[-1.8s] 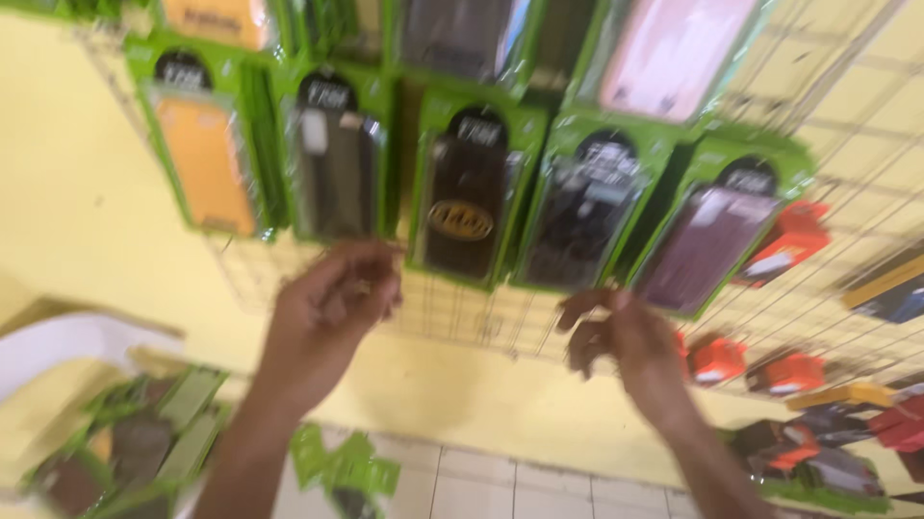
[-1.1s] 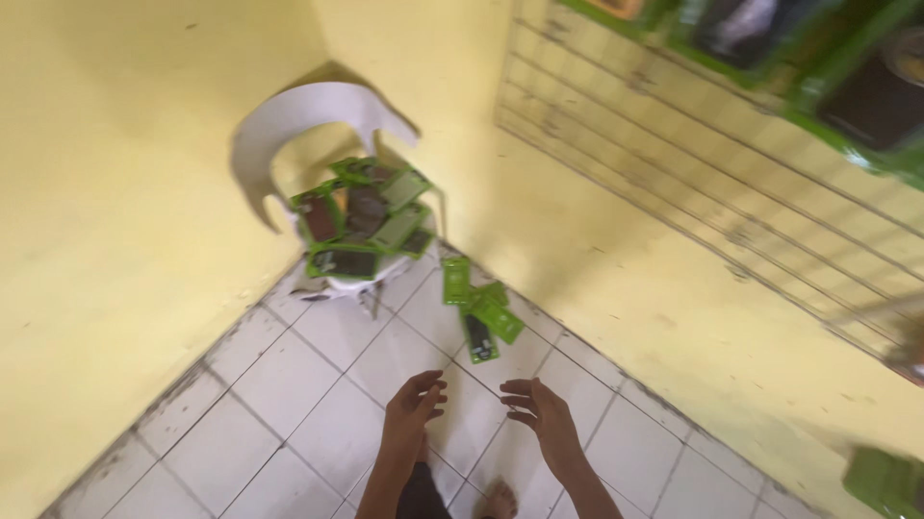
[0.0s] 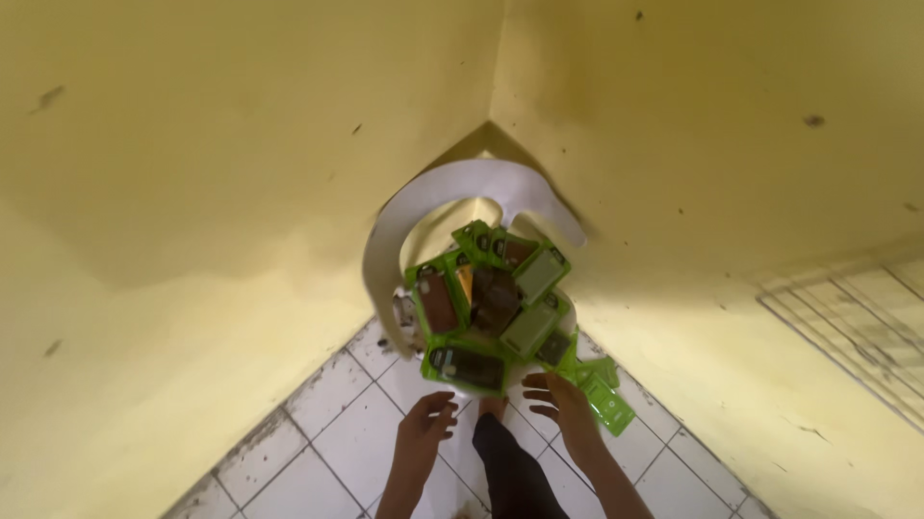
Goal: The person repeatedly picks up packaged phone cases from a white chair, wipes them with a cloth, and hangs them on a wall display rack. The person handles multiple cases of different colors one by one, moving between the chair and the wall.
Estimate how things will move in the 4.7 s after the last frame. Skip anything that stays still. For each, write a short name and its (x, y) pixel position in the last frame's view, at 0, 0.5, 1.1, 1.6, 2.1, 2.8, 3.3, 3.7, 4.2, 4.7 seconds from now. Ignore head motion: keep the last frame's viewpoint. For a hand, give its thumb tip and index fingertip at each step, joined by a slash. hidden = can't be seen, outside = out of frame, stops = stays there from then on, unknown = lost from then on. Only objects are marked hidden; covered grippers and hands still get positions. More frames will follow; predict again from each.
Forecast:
pale green phone case in green packaging: (540, 272) (540, 272) (548, 278) (586, 294) (475, 321) (474, 327) (482, 280) (458, 271) (467, 205) (510, 271)
dark brown cloth: (494, 297) (494, 297) (502, 283) (508, 266) (507, 285) (534, 280) (460, 247) (451, 215) (428, 295) (539, 306)
left hand: (448, 404)/(450, 388) (494, 297)/(490, 290) (524, 294)/(521, 270) (520, 283)/(512, 267) (472, 314)/(469, 312) (465, 322)/(466, 323) (478, 252)/(491, 247) (447, 240)/(479, 243) (434, 175)/(486, 183) (489, 236)/(496, 206)
right hand: (554, 371)/(531, 375) (522, 304)/(529, 290) (546, 265)/(580, 266) (603, 282)/(602, 279) (522, 280)/(535, 271) (541, 299)/(556, 288) (467, 284)/(495, 218) (439, 264)/(444, 188) (440, 365)/(433, 274) (505, 307)/(540, 264)

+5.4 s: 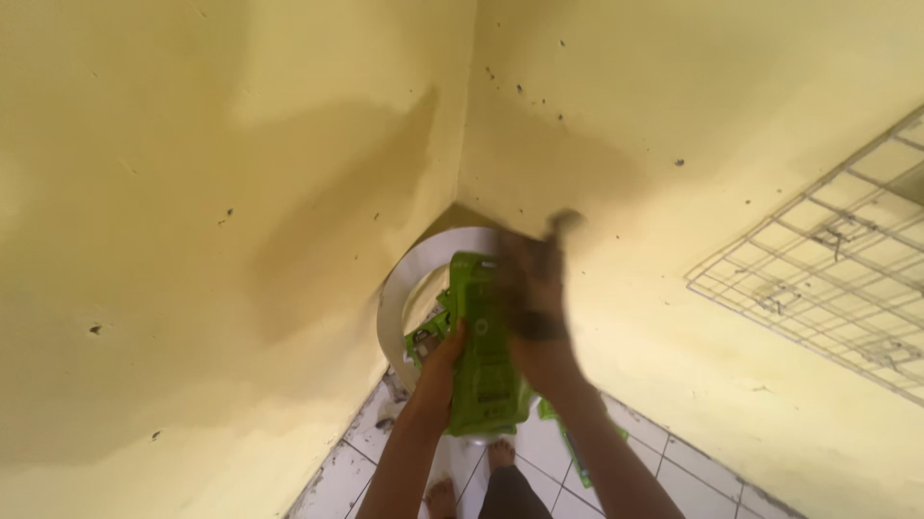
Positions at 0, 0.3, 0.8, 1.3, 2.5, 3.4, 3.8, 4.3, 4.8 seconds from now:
pale green phone case in green packaging: (487, 346) (456, 302) (450, 311) (463, 383) (598, 417) outside outside outside hidden
dark brown cloth: (531, 277) (449, 296) (463, 390) (515, 387) (492, 334) stops
left hand: (459, 331)/(488, 329) (439, 321)/(453, 301) (427, 299)/(451, 296) (444, 369)/(449, 373) (584, 432)/(574, 394) outside outside outside unknown
right hand: (506, 318)/(516, 277) (449, 350)/(439, 275) (479, 443)/(455, 371) (517, 379)/(523, 380) (607, 421)/(605, 407) outside outside outside unknown

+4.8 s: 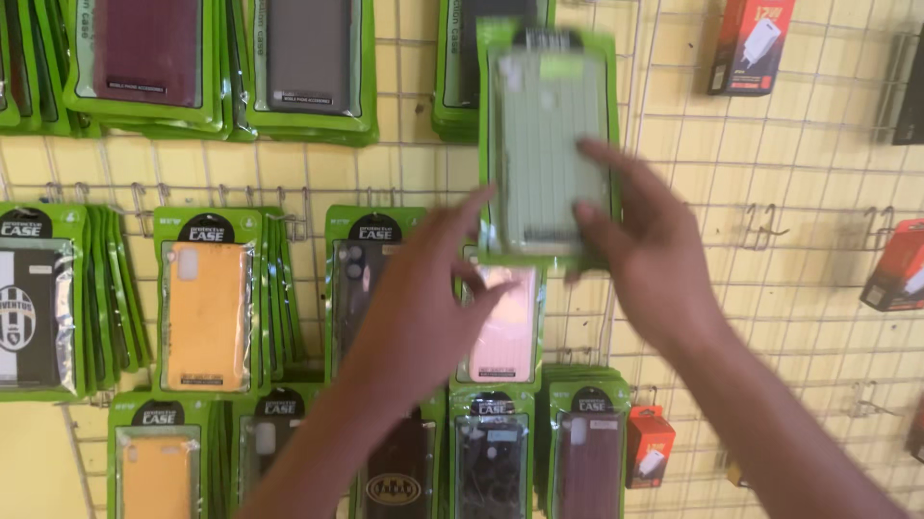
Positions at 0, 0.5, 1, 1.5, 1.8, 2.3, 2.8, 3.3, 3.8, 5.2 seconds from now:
pale green phone case in green packaging: (549, 144) (513, 7) (512, 61) hidden hidden hidden hidden hidden hidden hidden
left hand: (515, 295)/(500, 184) (476, 79)/outside (477, 141)/(471, 75) (442, 421)/(430, 362) outside outside unknown
right hand: (582, 212)/(582, 150) (541, 14)/outside (534, 97)/(537, 36) (529, 391)/(506, 334) outside outside outside outside outside outside

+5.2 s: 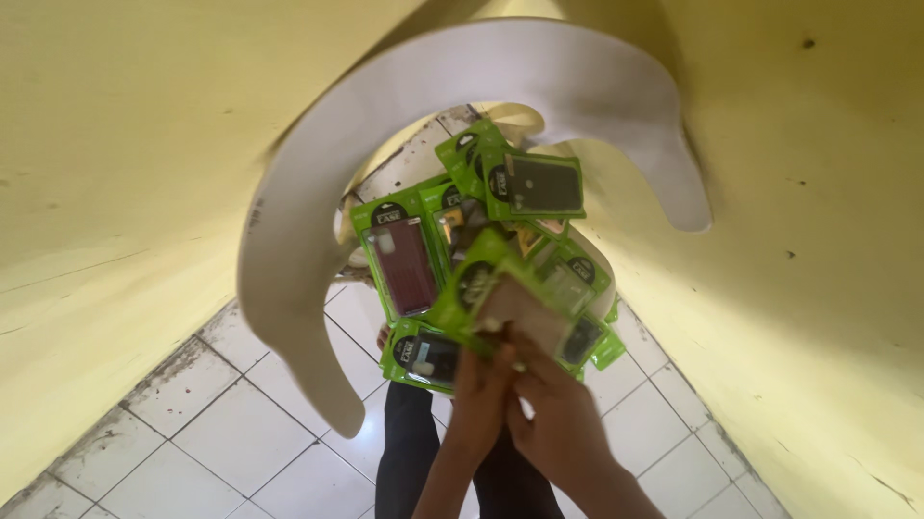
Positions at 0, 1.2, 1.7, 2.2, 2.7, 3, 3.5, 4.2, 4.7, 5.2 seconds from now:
maroon phone case in green packaging: (511, 307) (424, 463) outside hidden hidden outside outside outside (174, 463) (381, 494)
dark brown cloth: (476, 231) (633, 433) hidden hidden outside outside hidden hidden (414, 463) (495, 276)
left hand: (506, 350)/(500, 322) (404, 450)/(401, 386) outside unknown
right hand: (512, 384)/(506, 365) (643, 455)/(652, 377) unknown

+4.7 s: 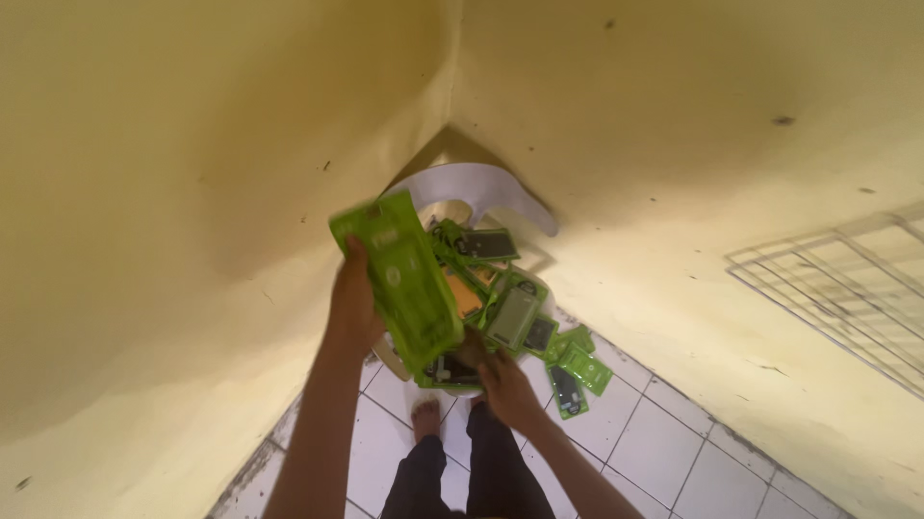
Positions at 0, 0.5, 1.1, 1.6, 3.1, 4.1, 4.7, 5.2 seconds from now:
maroon phone case in green packaging: (401, 284) (466, 382) (493, 365) (684, 463) outside hidden hidden hidden
dark brown cloth: (474, 350) (491, 279) (482, 281) stops
left hand: (348, 239)/(391, 229) (428, 352)/(443, 349) (478, 331)/(475, 332) (656, 435)/(649, 392) outside unknown
right hand: (481, 366)/(485, 354) (479, 289)/(478, 274) (509, 354)/(504, 343) (713, 476)/(689, 457) outside unknown

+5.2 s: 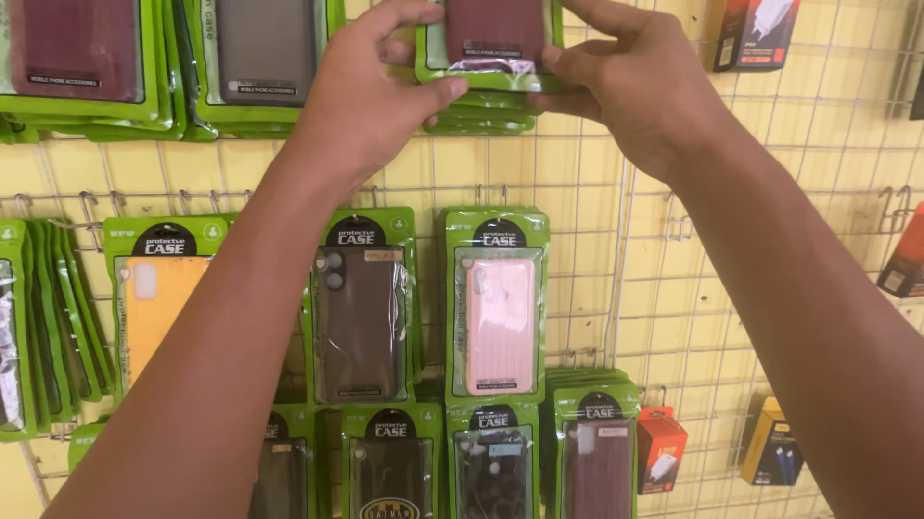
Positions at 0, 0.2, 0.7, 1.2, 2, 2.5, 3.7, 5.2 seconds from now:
maroon phone case in green packaging: (491, 20) (492, 57) hidden hidden hidden hidden hidden hidden
left hand: (462, 85)/(443, 9) (452, 137)/(438, 70) outside/(424, 482) outside unknown
right hand: (553, 53)/outside (560, 105)/(565, 43) (545, 484)/(531, 424) outside outside outside outside outside

